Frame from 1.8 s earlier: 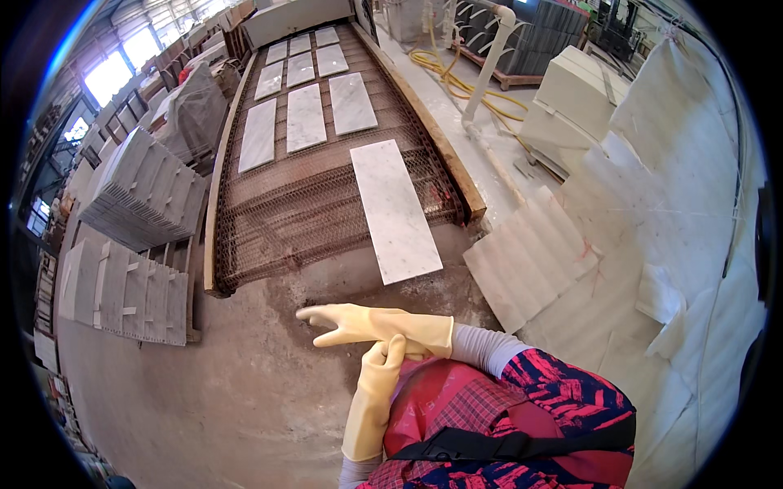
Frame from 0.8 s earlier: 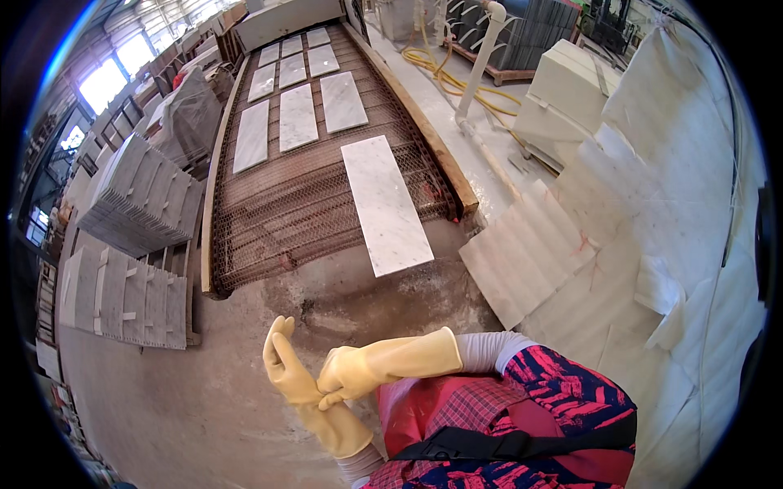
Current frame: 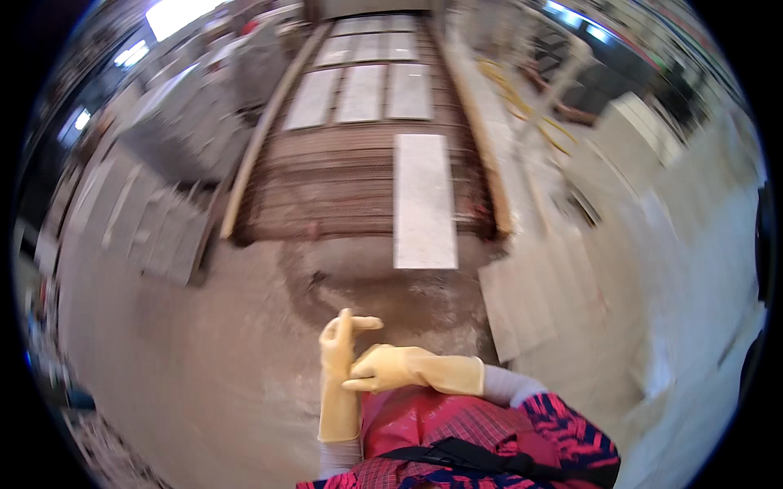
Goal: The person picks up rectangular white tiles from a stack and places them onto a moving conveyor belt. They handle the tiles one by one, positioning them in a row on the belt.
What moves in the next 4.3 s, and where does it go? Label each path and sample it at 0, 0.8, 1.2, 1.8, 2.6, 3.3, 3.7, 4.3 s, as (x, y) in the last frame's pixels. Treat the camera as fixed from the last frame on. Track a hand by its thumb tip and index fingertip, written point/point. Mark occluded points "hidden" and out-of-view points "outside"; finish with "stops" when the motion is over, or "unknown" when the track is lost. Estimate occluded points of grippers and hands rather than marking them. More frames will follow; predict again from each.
left hand: (346, 313)/(367, 321) (300, 363)/(311, 355) (250, 386)/(258, 378) (194, 337)/(202, 334) (136, 275)/(141, 274) (89, 236)/(90, 239) (84, 226)/(86, 235) (85, 227)/(86, 235)
right hand: (350, 385)/(364, 383) (351, 339)/(345, 344) (269, 357)/(270, 360) (189, 294)/(195, 300) (139, 237)/(143, 242) (118, 159)/(120, 157) stops

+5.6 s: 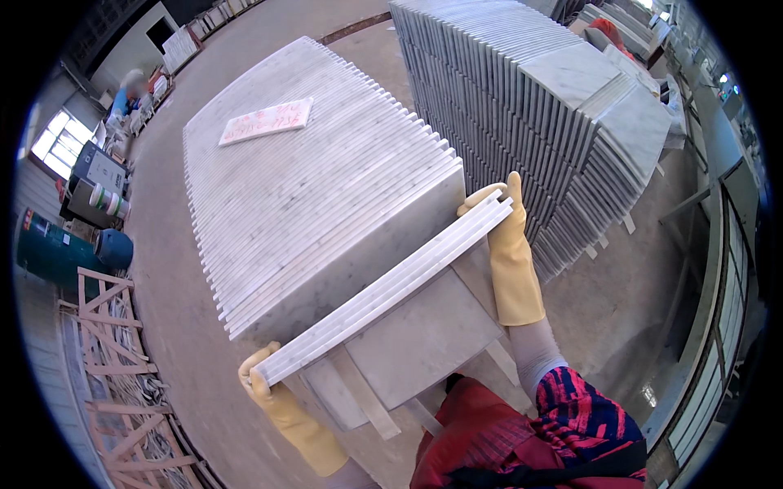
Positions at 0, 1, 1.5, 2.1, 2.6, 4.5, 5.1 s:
white marble tile: (387, 285) outside outside outside hidden outside outside
left hand: (251, 371)/(264, 354) outside outside outside outside outside outside
right hand: (518, 175)/(469, 203) outside outside unknown

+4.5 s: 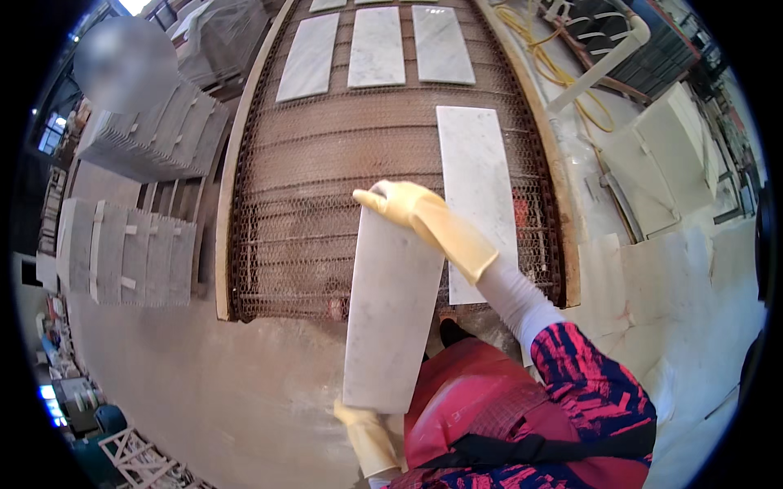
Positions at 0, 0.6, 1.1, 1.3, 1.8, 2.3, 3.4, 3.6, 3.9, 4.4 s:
white marble tile: (391, 306) (396, 290) (393, 295) (391, 298) (399, 310) (417, 318) (417, 340) (398, 307) (309, 224) (285, 203)
white marble tile: hidden hidden hidden hidden (361, 348) (383, 333) (377, 334) (376, 338) (400, 292) (394, 264)
left hand: (341, 386)/(352, 372) (346, 380)/(364, 365) (343, 382)/(362, 370) (353, 382)/(364, 370) (358, 366)/(364, 358) (361, 360)/(366, 347) (345, 361)/(364, 353) (345, 360)/(364, 351) (345, 364)/(364, 351) (348, 365)/(362, 357)
right hand: (362, 194)/(381, 193) (371, 174)/(377, 174) (441, 334)/(448, 339) (438, 371)/(445, 368) (430, 376)/(440, 382) (470, 351)/(459, 347) (466, 367)/(456, 359) (449, 343)/(440, 334) (349, 259)/(344, 255) (305, 252)/(303, 248)

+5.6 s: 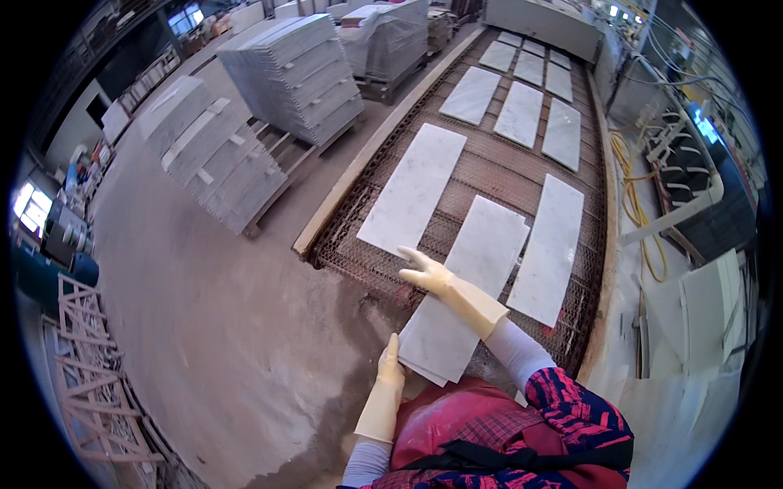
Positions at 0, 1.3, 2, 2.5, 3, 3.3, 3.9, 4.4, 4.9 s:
white marble tile: (471, 279) (472, 286) (483, 287) (483, 285) (490, 280) (494, 281) (501, 279) (501, 275) (490, 292)
white marble tile with dark spots: hidden (414, 313) (425, 310) (425, 301) (433, 303) (428, 306) (435, 297) (434, 296) (418, 308)
left hand: (393, 336)/(407, 336) (407, 337)/(420, 332) (421, 338)/(432, 334) (423, 335)/(422, 325) (429, 337)/(430, 329) (417, 333)/(420, 324) (420, 329)/(425, 319) (418, 328)/(423, 319) (398, 338)/(404, 329)
right hand: (401, 273)/(402, 247) (459, 353)/(454, 367) (485, 347)/(474, 346) (482, 343)/(476, 339) (494, 341)/(488, 336) (504, 341)/(494, 336) (504, 337)/(496, 335) (507, 334)/(498, 333) (488, 353)/(477, 353)

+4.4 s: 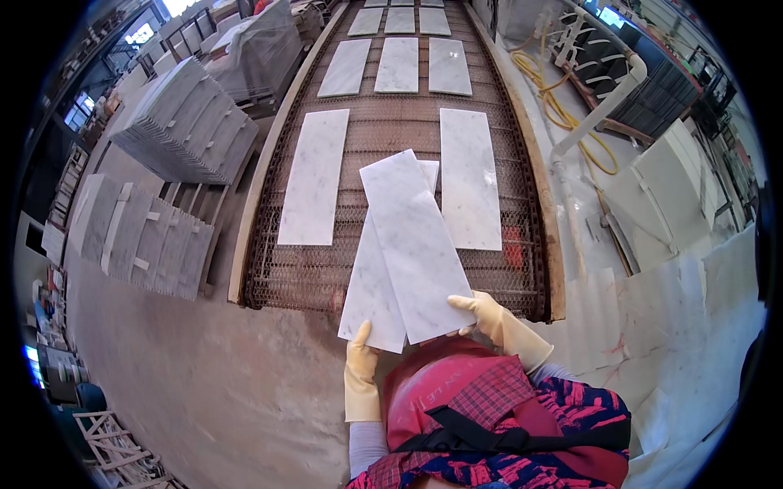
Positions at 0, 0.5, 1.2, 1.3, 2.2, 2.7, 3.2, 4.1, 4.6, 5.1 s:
white marble tile: (415, 244) (411, 266) (396, 347) (395, 349) (400, 344) (381, 156) (386, 159) stops
white marble tile with dark spots: (369, 287) (358, 305) (351, 371) (348, 373) (361, 366) hidden hidden (378, 341) (379, 343) (390, 356)
left hand: (367, 324)/(371, 313) (351, 343)/(356, 330) (332, 406)/(347, 392) (324, 405)/(341, 390) (325, 413)/(343, 396) unknown
right hand: (452, 298)/(445, 299) (442, 325)/(434, 326) (428, 398)/(423, 396) (426, 401)/(420, 399) (442, 387)/(434, 380) (396, 194)/(393, 199) (398, 201)/(399, 203) (416, 344)/(421, 355) (403, 401)/(406, 402) (411, 403)/(411, 401)

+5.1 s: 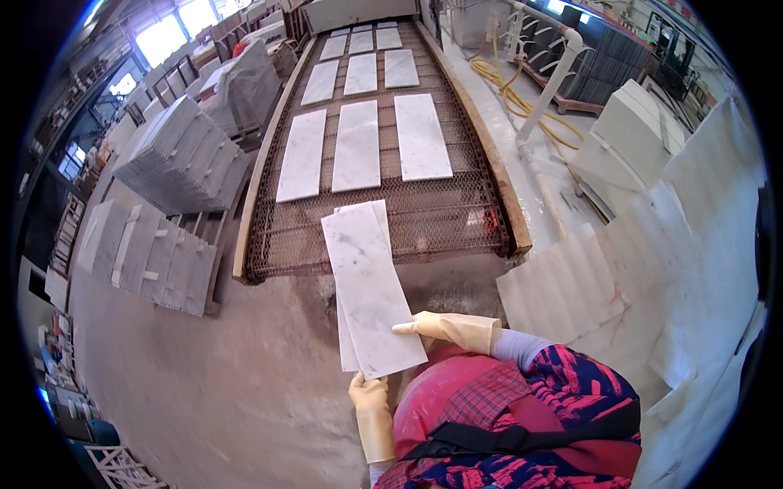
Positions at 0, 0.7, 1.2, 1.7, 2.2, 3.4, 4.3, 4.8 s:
white marble tile with dark spots: (371, 290) (410, 287) (410, 287) (404, 297) (406, 301) (432, 275) stops
white marble tile with grey streaks: (346, 330) (356, 292) (352, 300) (348, 298) (352, 296) (360, 285) stops
left hand: (374, 373)/(369, 361) (364, 369)/(371, 359) (348, 368)/(356, 361) (331, 359)/(340, 352) (345, 357)/(352, 350) stops
right hand: (396, 331)/(399, 338) (443, 330)/(435, 335) (450, 321)/(442, 321) (438, 332)/(431, 330) (436, 332)/(428, 328) (451, 313)/(446, 309) stops

